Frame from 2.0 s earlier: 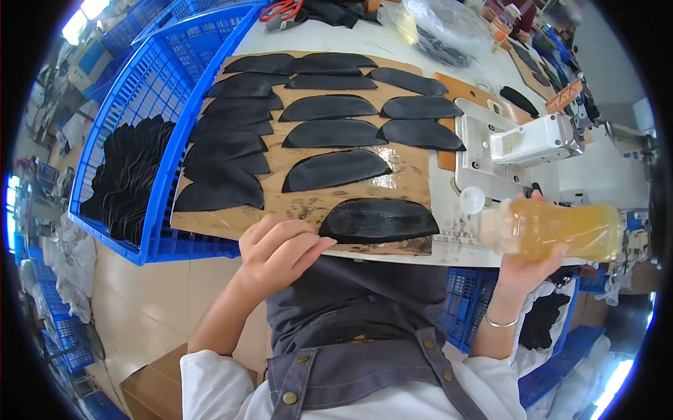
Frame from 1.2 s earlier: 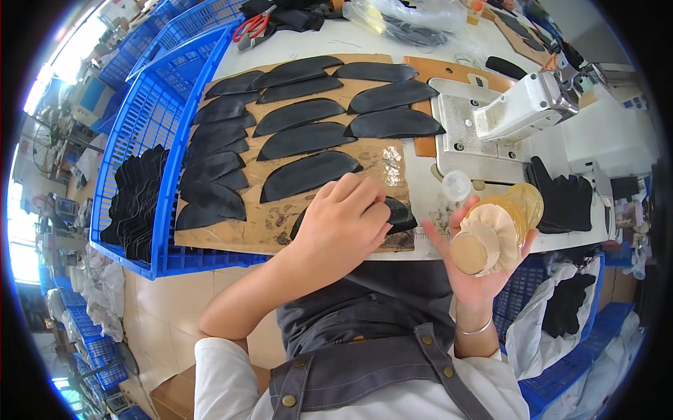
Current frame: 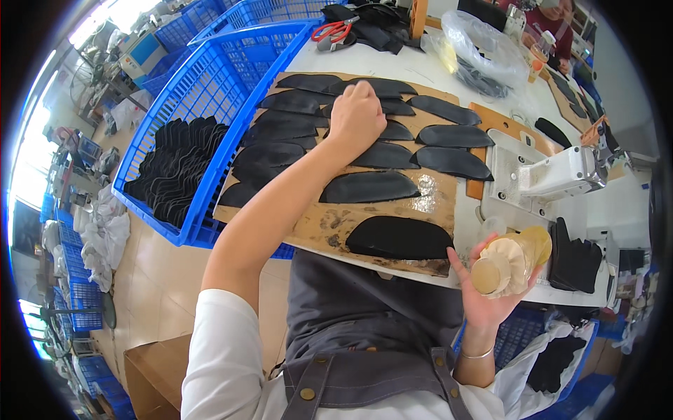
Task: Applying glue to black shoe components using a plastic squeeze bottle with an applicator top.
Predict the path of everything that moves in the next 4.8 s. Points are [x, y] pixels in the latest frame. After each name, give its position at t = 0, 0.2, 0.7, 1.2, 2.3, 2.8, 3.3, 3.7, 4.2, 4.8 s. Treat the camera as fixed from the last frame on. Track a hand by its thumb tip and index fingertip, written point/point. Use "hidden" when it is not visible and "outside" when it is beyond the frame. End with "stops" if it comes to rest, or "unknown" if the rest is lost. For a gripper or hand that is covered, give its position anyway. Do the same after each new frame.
plastic bottle of yellow glue: [515, 258] [514, 257] [510, 258] [516, 260] [484, 204] [462, 207] [573, 267] [536, 275] [529, 276] [525, 275]
left hand: [379, 112]/[374, 111] [379, 120]/[372, 116] [385, 147]/[369, 116] outside [339, 253]/[351, 240] [341, 249]/[346, 243] [339, 245]/[336, 241] [436, 267]/[450, 232] [433, 269]/[448, 233] [439, 271]/[444, 238]
right hand: [539, 269]/[507, 233] [539, 268]/[507, 234] [536, 270]/[506, 235] [543, 272]/[509, 227] [414, 236]/[437, 186] [373, 255]/[405, 188] [534, 263]/[558, 227] [559, 291]/[542, 247] [552, 291]/[533, 249] [552, 291]/[527, 247]

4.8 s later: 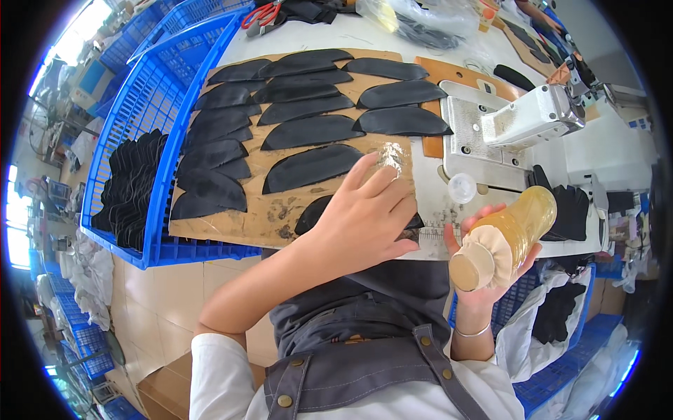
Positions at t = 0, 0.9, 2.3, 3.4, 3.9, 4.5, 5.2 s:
plastic bottle of yellow glue: [507, 235] [504, 236] [491, 220] [499, 211] [382, 156] [511, 163] [513, 192]
black curved shoe piece: [357, 215] [358, 214] [295, 117] stops
left hand: [406, 245]/[404, 209] [413, 226]/[417, 214] [269, 80]/[254, 86] [310, 232]/[306, 226] [309, 240]/[302, 233] unknown
right hand: [540, 249]/[503, 204] [536, 247]/[499, 208] [522, 227]/[485, 192] [530, 232]/[490, 171] [303, 237]/[308, 163] [442, 209]/[470, 157] [431, 229]/[456, 176]

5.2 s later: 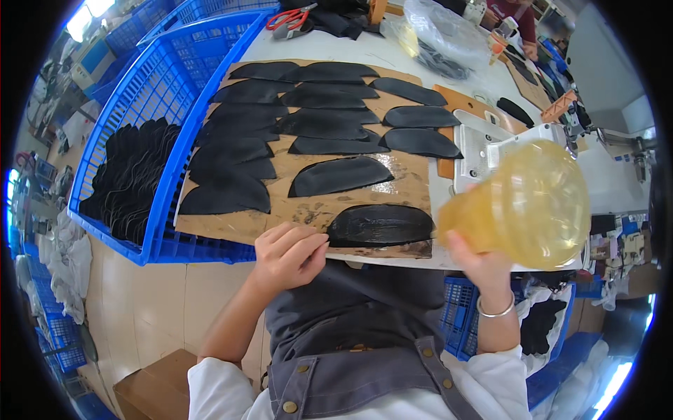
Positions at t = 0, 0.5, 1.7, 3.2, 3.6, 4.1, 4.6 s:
plastic bottle of yellow glue: [520, 210] [529, 256] [488, 242] [432, 168] [499, 179] [417, 177] [553, 234]
black curved shoe piece: [381, 225] [381, 225] [327, 158] stops
left hand: [321, 240]/[321, 240] [419, 253]/[432, 217] [334, 156]/[320, 145] [321, 246]/[325, 235] [321, 247]/[326, 237] [324, 245]/[325, 236] [346, 251]/[337, 225]
right hand: [450, 239]/[475, 195] [553, 271]/[535, 226] [516, 255]/[479, 220] [347, 241]/[365, 172] [436, 218]/[460, 184] [341, 243]/[350, 199] [566, 247]/[554, 204]

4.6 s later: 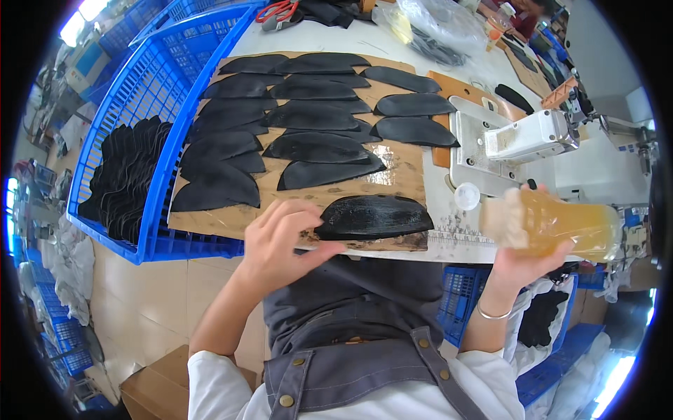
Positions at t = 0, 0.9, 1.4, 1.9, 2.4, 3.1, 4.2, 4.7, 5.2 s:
plastic bottle of yellow glue: [552, 225] [506, 233] [501, 235] [490, 231] [485, 230] [481, 231] [477, 234] stops
black curved shoe piece: [374, 216] [374, 216] [366, 217] [378, 205] [346, 22] [387, 67] stops
left hand: [336, 245]/[324, 219] [409, 244]/[411, 215] [421, 234]/[424, 219] [394, 198]/[383, 189] [377, 6]/[355, 6] [408, 50]/[397, 48] [427, 65]/[404, 58] [419, 73]/[408, 66] [412, 75]/[400, 59]
right hand: [566, 239]/[554, 193] [534, 243]/[509, 206] [530, 243]/[499, 209] [521, 237]/[487, 206] [514, 234]/[482, 204] [509, 233]/[477, 206] [506, 235]/[468, 212] stops

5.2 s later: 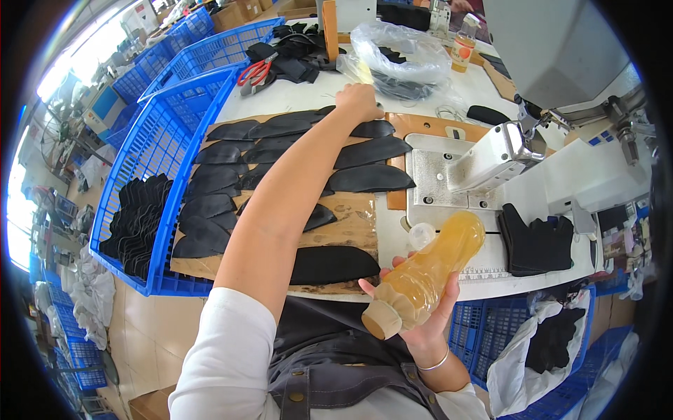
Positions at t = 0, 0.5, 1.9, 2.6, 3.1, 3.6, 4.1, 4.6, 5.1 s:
plastic bottle of yellow glue: [426, 273] [426, 273] [433, 274] [405, 248] [319, 221] [406, 228] [348, 239] [513, 276] [480, 274]
left hand: [379, 117]/[368, 102] [385, 108]/[374, 106] [372, 72]/[373, 108] [289, 283]/[286, 274] [282, 288]/[280, 275] [284, 286]/[283, 277] [285, 284]/[281, 277] [291, 284]/[274, 273] [366, 279]/[373, 250]
right hand: [461, 271]/[414, 252] [460, 271]/[413, 252] [467, 270]/[419, 252] [393, 275]/[393, 211] [277, 287]/[267, 235] [352, 265]/[367, 220] [291, 290]/[292, 240] [525, 294]/[515, 235] [519, 280]/[482, 241]

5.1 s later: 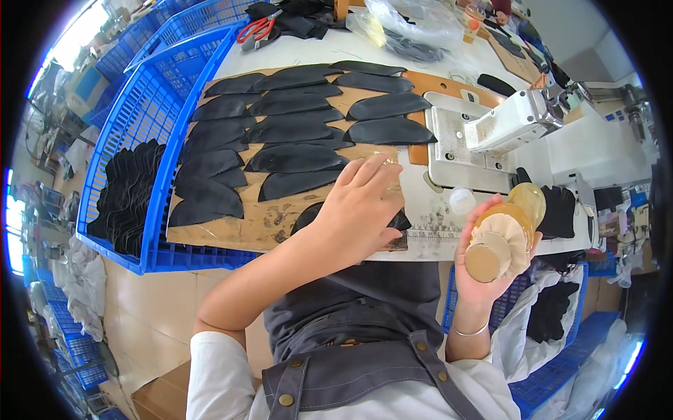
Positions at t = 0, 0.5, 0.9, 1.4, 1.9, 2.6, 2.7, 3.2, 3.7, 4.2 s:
plastic bottle of yellow glue: [507, 231] [494, 236] [477, 240] [466, 233] [464, 228] [460, 225] [461, 225] [458, 225] [478, 212] [357, 156]
black curved shoe piece: [349, 219] [349, 219] [349, 219] [350, 218] [251, 119] [392, 99] [392, 98] [392, 96] [372, 102] hidden
left hand: [393, 235]/[401, 204] [394, 232]/[397, 205] [387, 226]/[386, 218] [379, 224]/[378, 219] [238, 99]/[242, 99] [401, 94]/[393, 84] [401, 95]/[396, 83] [409, 94]/[398, 72] [297, 240]/[300, 226] [294, 247]/[296, 236]
right hand: [541, 238]/[509, 197] [526, 243]/[493, 208] [513, 239]/[473, 210] [502, 232]/[458, 202] [501, 229]/[467, 197] [494, 225]/[454, 200] [493, 225]/[454, 200] [490, 223]/[450, 201] [493, 233]/[462, 176] [293, 244]/[290, 183]

